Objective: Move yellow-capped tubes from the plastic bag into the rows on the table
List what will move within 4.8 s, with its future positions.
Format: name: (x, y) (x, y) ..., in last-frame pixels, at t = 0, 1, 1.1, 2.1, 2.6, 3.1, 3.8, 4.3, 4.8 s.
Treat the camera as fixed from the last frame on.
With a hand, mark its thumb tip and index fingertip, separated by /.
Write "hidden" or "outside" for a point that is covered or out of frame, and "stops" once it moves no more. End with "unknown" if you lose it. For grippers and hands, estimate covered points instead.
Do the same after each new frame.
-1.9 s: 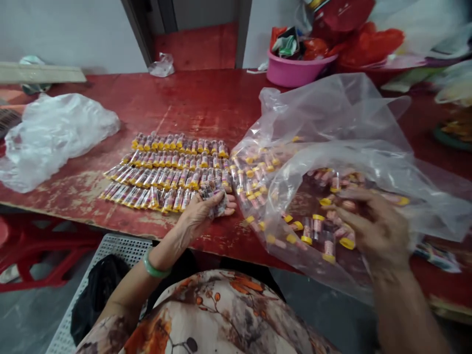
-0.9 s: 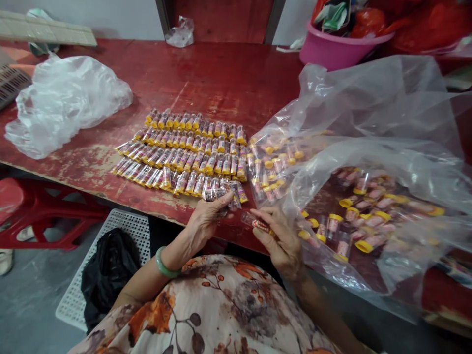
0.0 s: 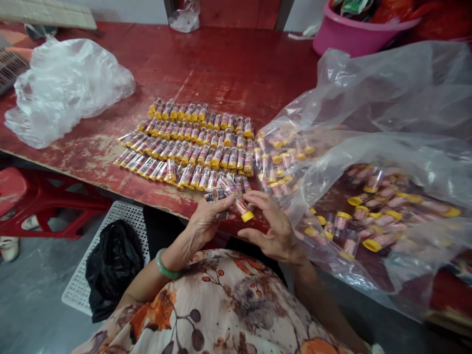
bundle of printed label sleeves: (219, 199) (224, 209) (224, 209) (214, 180) (209, 101) (234, 156) (241, 198) (228, 192) (229, 197)
yellow-capped tube: (242, 206) (245, 207) (245, 207) (228, 177) hidden hidden hidden hidden hidden
yellow-capped tube: hidden hidden hidden hidden hidden hidden (262, 229) (270, 218) (267, 215)
left hand: (236, 197)/(232, 195) (247, 211)/(244, 208) (247, 211)/(244, 208) (235, 180)/(230, 184) (212, 109)/(211, 110) (242, 140)/(246, 146) (266, 202)/(257, 198) (245, 191)/(239, 192) (249, 194)/(242, 193)
right hand: (238, 226)/(245, 198) (258, 220)/(254, 213) (258, 220)/(254, 214) (257, 219)/(254, 218) (296, 241)/(289, 238) (364, 192)/(361, 196) (257, 211)/(255, 211) (278, 217)/(276, 215) (264, 225)/(280, 220)

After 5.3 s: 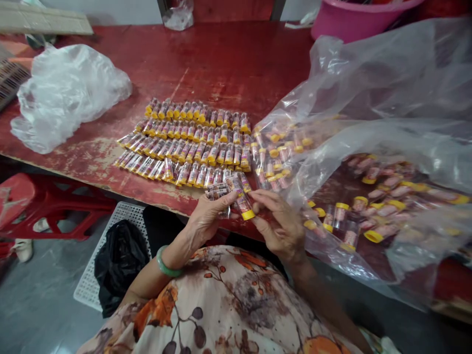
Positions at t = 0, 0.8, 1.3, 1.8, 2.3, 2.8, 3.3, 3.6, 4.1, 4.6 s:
bundle of printed label sleeves: (218, 195) (226, 197) (233, 186) (240, 176) (245, 168) (271, 190) (249, 189) (246, 190) (246, 196) (242, 194)
yellow-capped tube: hidden hidden hidden hidden hidden (307, 208) (295, 213) (289, 226) (278, 226) (267, 212)
left hand: (239, 192)/(235, 189) (251, 200)/(246, 199) unknown
right hand: (253, 213)/(249, 196) (259, 210)/(254, 207) (271, 218)/(268, 216) (356, 218)/(345, 211) (358, 198)/(348, 197) (296, 209)/(302, 206) (299, 214)/(290, 200) (286, 230)/(286, 218) (266, 224)/(274, 219) (278, 225)/(284, 213)

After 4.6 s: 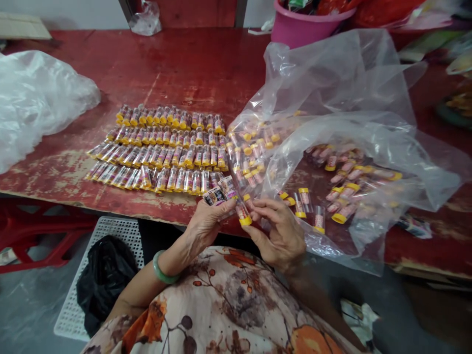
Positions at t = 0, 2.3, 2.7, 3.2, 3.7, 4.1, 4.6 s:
bundle of printed label sleeves: (217, 196) (190, 105) (199, 136) (240, 190) (233, 200) (217, 194) (210, 194)
yellow-capped tube: (319, 219) (319, 219) (319, 219) (321, 211) (257, 228) (248, 209) (236, 212)
left hand: (239, 200)/(232, 196) (197, 112)/(193, 113) (205, 121)/(206, 127) (260, 194)/(252, 191) (252, 206)/(247, 202) (235, 198)/(228, 193) (229, 196)/(224, 195)
right hand: (252, 222)/(255, 210) (276, 231)/(270, 227) (335, 198)/(329, 199) (326, 207)/(329, 202) (248, 211)/(249, 217) (253, 208)/(251, 202) (239, 215)/(240, 210)

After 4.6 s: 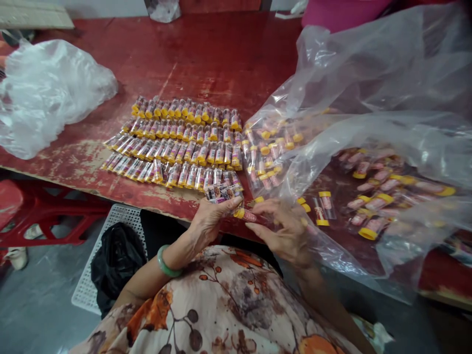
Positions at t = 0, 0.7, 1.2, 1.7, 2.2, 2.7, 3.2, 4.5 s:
bundle of printed label sleeves: (222, 194) (217, 199) (212, 201) (211, 201) (213, 201) (221, 207) (226, 209) (217, 96)
yellow-capped tube: (249, 215) (261, 224) (250, 218) (247, 217) (253, 214) (243, 217) (244, 211) hidden
left hand: (243, 198)/(236, 195) (235, 195)/(230, 195) (235, 199)/(230, 199) (232, 199)/(225, 196) (237, 205)/(230, 203) (244, 219)/(240, 212) (250, 224)/(245, 218) (225, 111)/(220, 106)
right hand: (251, 219)/(253, 213) (258, 228)/(268, 222) (244, 225)/(253, 221) (242, 226)/(251, 222) (249, 219)/(258, 215) (243, 234)/(251, 210) unknown

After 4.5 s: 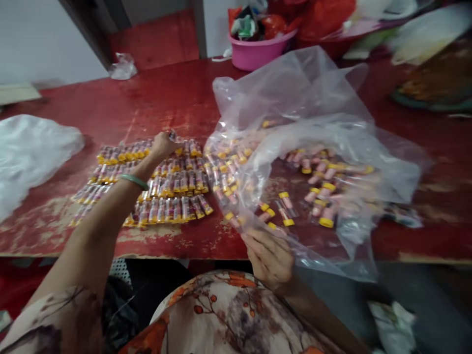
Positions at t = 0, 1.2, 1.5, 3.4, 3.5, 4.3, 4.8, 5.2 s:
bundle of printed label sleeves: (172, 138) (200, 221) (198, 224) (175, 236) (174, 237) (182, 240) (185, 231) (180, 136)
yellow-capped tube: (288, 205) (233, 250) (236, 254) hidden (205, 241) (203, 238) (205, 230) hidden
left hand: (184, 147)/(177, 145) (218, 232)/(213, 222) (213, 230)/(211, 224) (191, 233)/(191, 230) (190, 234)/(190, 229) (198, 248)/(199, 236) (200, 228)/(202, 227) (191, 142)/(185, 143)
right hand: (255, 246)/(243, 240) (219, 236)/(221, 240) (219, 233)/(222, 240) unknown

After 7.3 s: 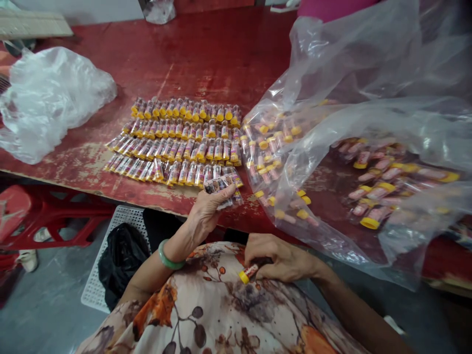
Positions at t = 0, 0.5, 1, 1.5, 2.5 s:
bundle of printed label sleeves: (221, 186) (217, 191) (218, 193) (215, 197) (216, 202)
yellow-capped tube: (251, 271) (266, 213) (261, 218) (249, 215) (243, 214)
left hand: (237, 186)/(231, 183) (228, 183)/(225, 184) (230, 183)/(227, 185) (230, 188)/(226, 190) (229, 192)/(226, 196)
right hand: (250, 272)/(247, 270) (263, 218)/(280, 210) (252, 222)/(266, 226) (246, 220)/(254, 221) (248, 225)/(248, 230)

